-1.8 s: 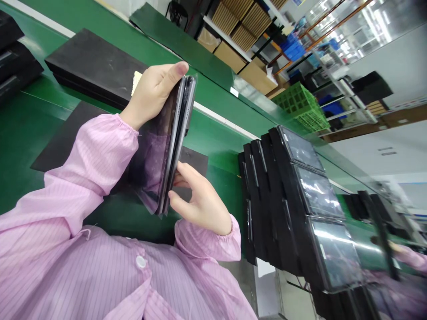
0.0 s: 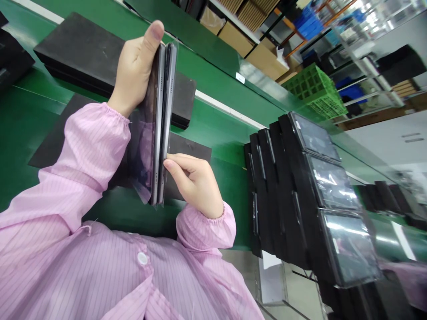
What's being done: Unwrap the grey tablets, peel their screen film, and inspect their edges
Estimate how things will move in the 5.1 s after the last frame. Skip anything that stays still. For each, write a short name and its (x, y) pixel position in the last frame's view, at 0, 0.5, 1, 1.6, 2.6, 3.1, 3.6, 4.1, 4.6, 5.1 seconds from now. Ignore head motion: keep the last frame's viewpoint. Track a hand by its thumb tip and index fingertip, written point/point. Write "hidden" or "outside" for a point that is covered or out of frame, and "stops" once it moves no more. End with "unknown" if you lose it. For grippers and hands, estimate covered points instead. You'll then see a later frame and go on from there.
grey tablet in clear film: (149, 126) (148, 126) (146, 133) (132, 146) (137, 155) (143, 134) (152, 153) (155, 152) (179, 143) (186, 146)
grey tablet in clear film: (166, 124) (166, 125) (163, 133) (148, 146) (154, 152) (155, 139) (167, 155) (170, 155) (209, 139) (225, 151)
left hand: (157, 20)/(152, 74) (145, 16)/(164, 75) (134, 17)/(167, 78) outside/(180, 56) unknown
right hand: (163, 161)/(154, 169) (164, 166)/(154, 175) (154, 181)/(145, 178) (139, 187)/(139, 184) (132, 177)/(137, 144) (137, 189)/(145, 128) (151, 215)/(170, 129) (161, 210)/(173, 128) (204, 165)/(197, 128) (217, 173)/(196, 151)

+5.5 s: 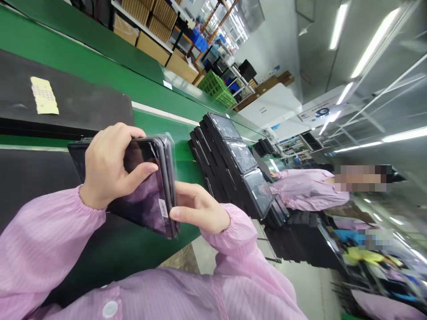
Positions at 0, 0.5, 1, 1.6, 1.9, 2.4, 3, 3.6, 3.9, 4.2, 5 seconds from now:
grey tablet in clear film: (133, 187) (137, 181) (142, 186) (147, 187) (147, 187) (147, 185) (147, 197) (140, 203) (136, 217) (130, 238) (131, 220)
grey tablet in clear film: (169, 185) (170, 177) (170, 183) (172, 183) (171, 186) (173, 184) (173, 198) (168, 203) (162, 218) (156, 235) (159, 218)
left hand: (157, 165)/(148, 143) (158, 151)/(148, 136) (155, 158)/(148, 137) (159, 154)/(151, 140) (163, 148)/(155, 139) (160, 151)/(156, 136) (159, 165)/(158, 143) (147, 170)/(138, 136) (140, 184)/(134, 143) (131, 206)/(129, 153) (132, 185)/(133, 143)
right hand: (167, 215)/(146, 193) (170, 198)/(152, 185) (167, 204)/(148, 186) (171, 200)/(151, 175) (175, 203)/(154, 173) (176, 202)/(156, 172) (175, 219)/(154, 185) (171, 225)/(148, 184) (154, 247)/(144, 187) (143, 276)/(137, 203) (164, 231)/(151, 191)

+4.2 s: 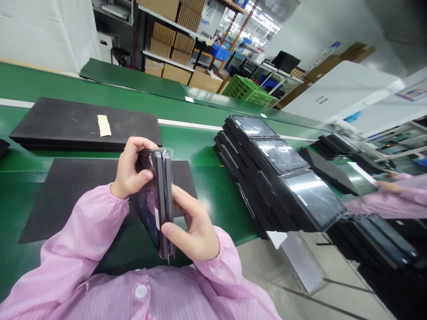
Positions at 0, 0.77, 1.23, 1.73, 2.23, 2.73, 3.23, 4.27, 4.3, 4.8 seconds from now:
grey tablet in clear film: (150, 201) (151, 190) (156, 188) (148, 194) (142, 163) (139, 155) (138, 153) (149, 174) (149, 175) (159, 173)
grey tablet in clear film: (168, 203) (171, 192) (174, 189) (174, 197) (152, 156) (147, 152) (146, 150) (158, 175) (158, 176) (168, 175)
left hand: (150, 178)/(151, 149) (152, 166)/(154, 143) (154, 163)/(156, 141) unknown
right hand: (158, 226)/(154, 178) (174, 200)/(164, 171) (175, 200)/(163, 170) (159, 217)/(159, 178) (155, 216)/(152, 195) (156, 199)/(153, 182) (157, 190)/(163, 199) (161, 163)/(168, 141) (162, 161)/(170, 137) (166, 162)/(179, 123)

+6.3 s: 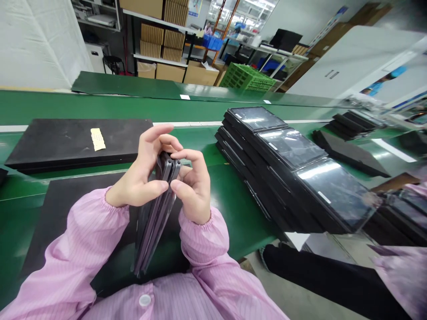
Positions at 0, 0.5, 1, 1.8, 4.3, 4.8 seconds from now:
grey tablet in clear film: (149, 212) (143, 225) (121, 206) (115, 227) (92, 196) (108, 189)
grey tablet in clear film: (161, 213) (162, 210) (140, 196) (147, 218) (134, 189) (115, 180)
right hand: (168, 180)/(172, 158) (133, 265)/(158, 227) (111, 285)/(140, 176) (127, 269)/(127, 203) (65, 315)/(74, 312) (35, 306)/(36, 306)

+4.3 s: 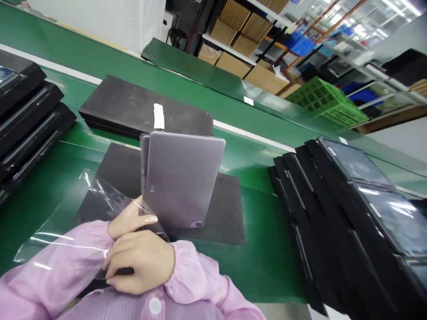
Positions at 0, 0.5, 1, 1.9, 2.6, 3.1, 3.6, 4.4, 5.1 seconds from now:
grey tablet in clear film: (145, 173) (159, 172) (157, 177) (154, 188) (152, 177) (161, 178) (165, 176) (160, 180) (154, 184)
grey tablet in clear film: (181, 181) (165, 165) (182, 173) (212, 187) (216, 198) stops
left hand: (160, 215)/(163, 193) (148, 201)/(154, 211) unknown
right hand: (105, 279)/(110, 279) (87, 263)/(84, 259) (165, 216)/(163, 217) (261, 236)/(249, 221) (199, 234)/(196, 213) (185, 191)/(182, 188) (87, 281)/(84, 284) (82, 297)/(75, 290) (159, 146)/(134, 133)

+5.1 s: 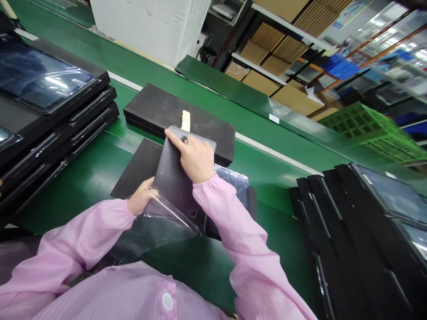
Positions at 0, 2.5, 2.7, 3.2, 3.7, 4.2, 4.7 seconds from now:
grey tablet in clear film: (179, 178) (207, 195) (215, 205) (198, 186) (153, 211) (161, 204) (168, 206)
left hand: (159, 198)/(167, 186) (225, 213)/(213, 179) (230, 204)/(220, 191) (169, 204)/(173, 190) (160, 182)/(154, 181) (160, 167)/(152, 179) (153, 184)/(163, 182)
right hand: (188, 146)/(169, 132) (214, 218)/(200, 224) (224, 218)/(207, 221) (230, 214)/(212, 216) (195, 211)/(191, 199) (191, 214)/(183, 200) (209, 205)/(198, 194)

